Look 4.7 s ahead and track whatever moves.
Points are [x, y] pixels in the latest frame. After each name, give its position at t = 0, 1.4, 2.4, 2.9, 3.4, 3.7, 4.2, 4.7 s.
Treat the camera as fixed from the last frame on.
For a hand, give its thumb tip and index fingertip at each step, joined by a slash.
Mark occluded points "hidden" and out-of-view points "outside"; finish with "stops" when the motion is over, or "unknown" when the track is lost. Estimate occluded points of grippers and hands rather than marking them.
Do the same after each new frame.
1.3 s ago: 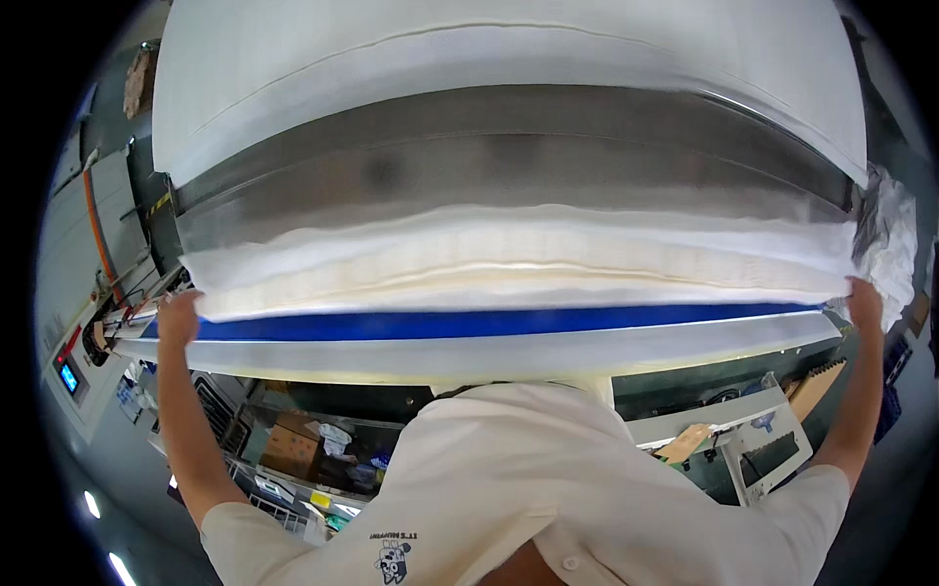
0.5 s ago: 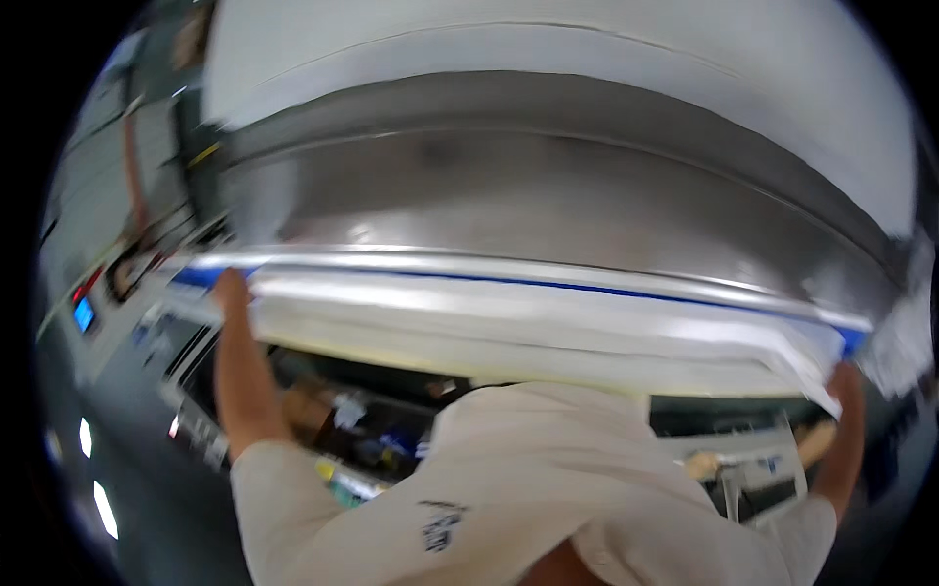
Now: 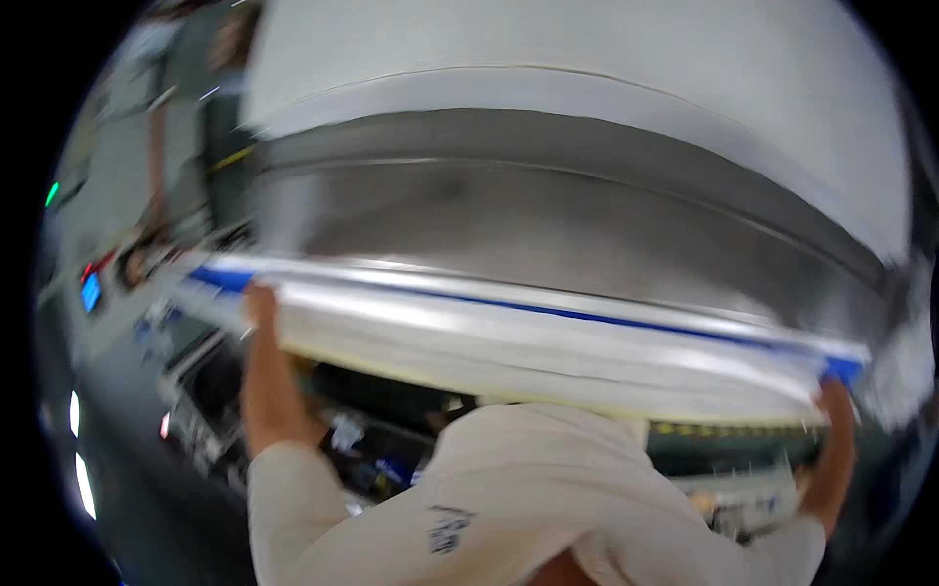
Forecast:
long bundle of folded white tissue: [540, 349] [554, 345] [285, 308] [285, 308] [285, 308] [285, 308] hidden hidden
long bundle of folded white tissue: hidden hidden [344, 108] [344, 108] [344, 108] [362, 111] [558, 110] [665, 150]
left hand: [266, 280]/[257, 274] [283, 240]/[265, 235] [341, 151]/[327, 136] [345, 152]/[328, 136] [285, 122]/[267, 101] [285, 134]/[274, 122] [278, 132]/[287, 113] [253, 136]/[254, 133]
right hand: [814, 401]/[820, 383] [785, 407]/[785, 389] [376, 105]/[388, 102] [289, 86]/[296, 80] [289, 81]/[297, 75] [280, 93]/[286, 88] [751, 125]/[760, 157] [881, 260]/[881, 251]

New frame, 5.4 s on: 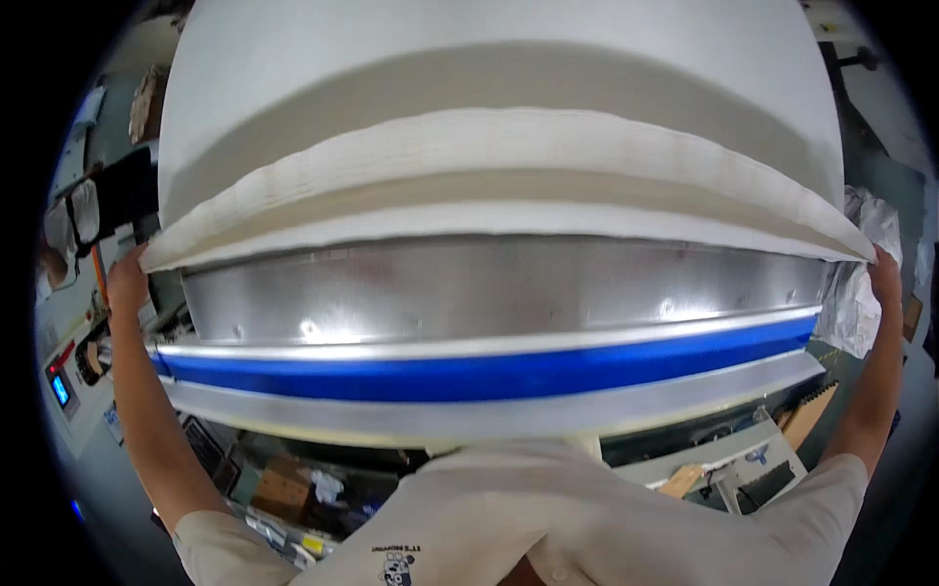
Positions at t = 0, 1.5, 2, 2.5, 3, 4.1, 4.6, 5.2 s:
long bundle of folded white tissue: [514, 183] [548, 358] [504, 361] [504, 361] [504, 361] [504, 361] [504, 361] hidden
long bundle of folded white tissue: hidden hidden hidden hidden [293, 186] [293, 186] [263, 189] [341, 176]
left hand: [137, 263]/[142, 246] [243, 332]/[239, 320] [237, 309]/[232, 295] [249, 259]/[232, 247] [254, 238]/[239, 227] [196, 214]/[179, 197] [196, 214]/[181, 202] [189, 243]/[185, 216]
right hand: [875, 264]/[872, 242] [788, 368]/[787, 354] [772, 342]/[777, 330] [655, 294]/[656, 285] [212, 182]/[219, 169] [194, 168]/[202, 161] [195, 168]/[202, 161] [355, 149]/[385, 151]

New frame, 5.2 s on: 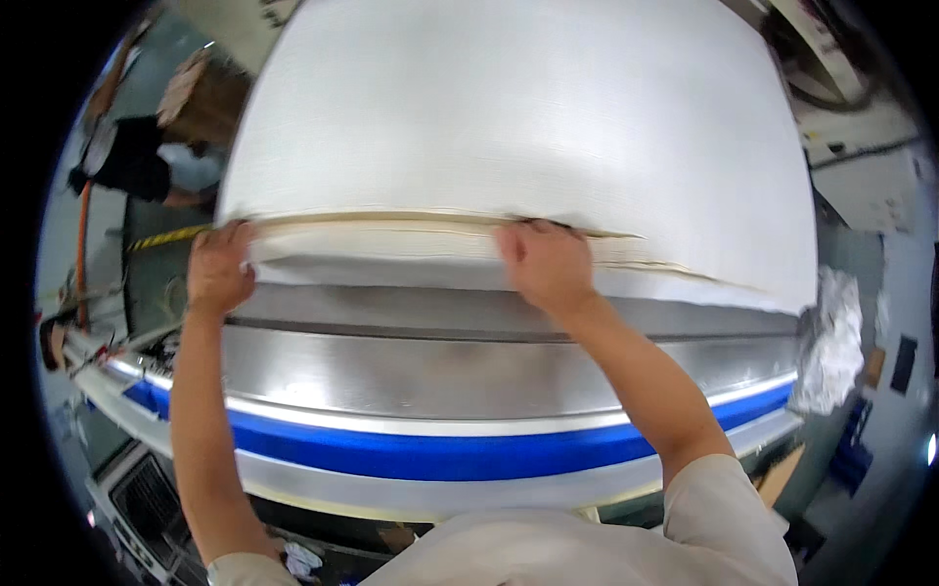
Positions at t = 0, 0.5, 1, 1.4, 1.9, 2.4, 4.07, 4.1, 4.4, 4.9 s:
long bundle of folded white tissue: [477, 252] [618, 272] [630, 277] [637, 292] [566, 451] [498, 462] [400, 466] stops
left hand: [244, 264]/[249, 230] [211, 238]/[210, 235] [211, 236]/[216, 231] [167, 266]/[178, 248] [236, 450]/[238, 444] [233, 433]/[227, 435] [338, 296]/[317, 278] [340, 297]/[319, 280] [349, 298]/[328, 278] [342, 296]/[318, 275]
right hand: [506, 232]/[521, 240] [767, 274]/[766, 286] [795, 314]/[793, 306] [831, 331]/[830, 316] [790, 413]/[790, 411] [775, 417]/[777, 418] [603, 308]/[604, 302] [573, 298]/[574, 290] [303, 203]/[310, 198] [285, 186]/[292, 181]

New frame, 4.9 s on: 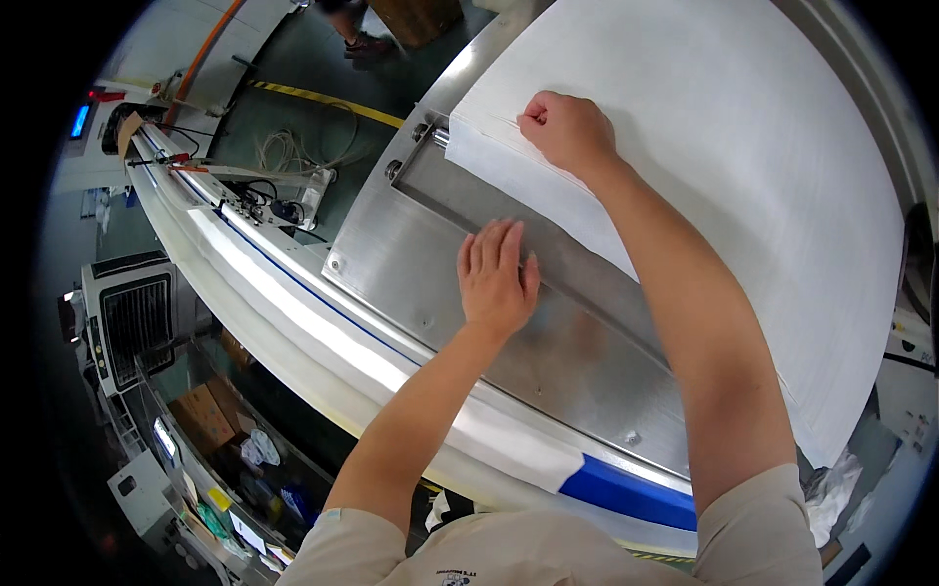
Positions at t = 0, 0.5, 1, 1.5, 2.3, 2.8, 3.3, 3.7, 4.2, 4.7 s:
long bundle of folded white tissue: [605, 234] [605, 234] [598, 223] [691, 315] [742, 376] [771, 398] [640, 497] [578, 480] [648, 502] [599, 470]
left hand: [530, 258]/[520, 224] [479, 153]/[484, 117] [480, 157]/[480, 134] [438, 161]/[470, 134] [381, 113]/[379, 114] [364, 103]/[372, 94] [294, 324]/[297, 319] [314, 323]/[309, 317] [406, 312]/[407, 291] [458, 337]/[460, 313]
right hand: [529, 121]/[534, 120] [530, 118]/[535, 118] [529, 116]/[534, 118] [749, 337]/[746, 354] [811, 456]/[813, 452] [833, 488]/[837, 476] [768, 542]/[768, 536] [750, 542]/[749, 543] [744, 547]/[747, 540] [748, 534]/[755, 530]

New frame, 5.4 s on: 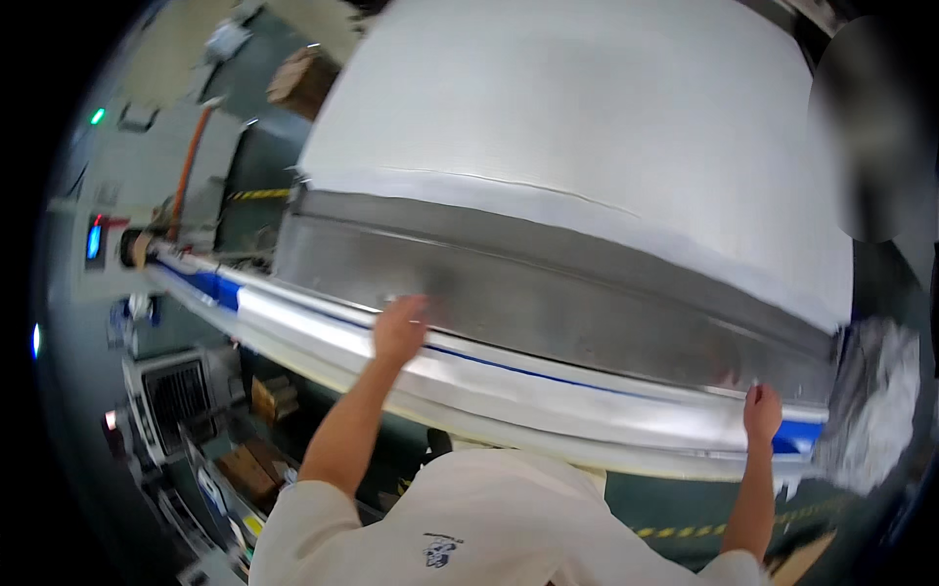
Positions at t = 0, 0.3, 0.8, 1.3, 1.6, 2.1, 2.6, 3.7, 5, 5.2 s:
left hand: [418, 318]/[422, 300] [476, 375]/[480, 360] [377, 437]/[375, 427] [313, 452]/[315, 445] [353, 473]/[359, 474] [316, 462]/[318, 463] [235, 379]/[239, 380] [213, 332]/[214, 332] [314, 410]/[325, 405] [346, 441]/[358, 440]
right hand: [753, 388]/[757, 394] [642, 354]/[655, 364] [409, 434]/[424, 431] [328, 438]/[336, 431] [284, 420]/[289, 415] [236, 374]/[241, 370] [307, 355]/[311, 347] [232, 366]/[239, 370] [312, 459]/[312, 457] [341, 470]/[339, 465]

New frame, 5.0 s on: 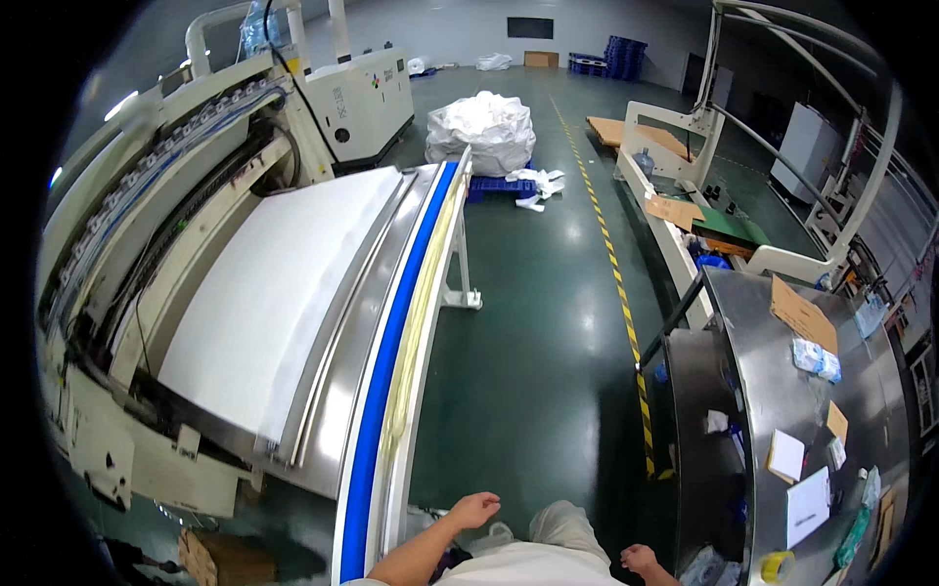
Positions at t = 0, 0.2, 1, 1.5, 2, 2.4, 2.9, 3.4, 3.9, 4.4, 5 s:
long bundle of folded white tissue: hidden hidden [313, 370] [313, 370] [313, 370] [313, 370] [313, 370] [312, 372] [313, 370] [342, 326] [368, 280]
left hand: [498, 507]/[496, 501] [495, 431]/[496, 424] [356, 367]/[343, 365] [333, 375]/[317, 385] [336, 371]/[319, 381] [334, 369]/[317, 378] [283, 422]/[263, 421] [281, 422]/[266, 420] [288, 425]/[277, 424] [286, 447]/[283, 447] [276, 499]/[280, 505]
right hand: [622, 556]/[622, 560] [613, 509]/[614, 517] [431, 246]/[435, 256] [346, 308]/[347, 310] [270, 407]/[273, 407] [267, 412]/[270, 411] [266, 411]/[268, 410] [266, 411]/[267, 409] [264, 409]/[265, 409] [335, 278]/[348, 274] [397, 188]/[401, 187]

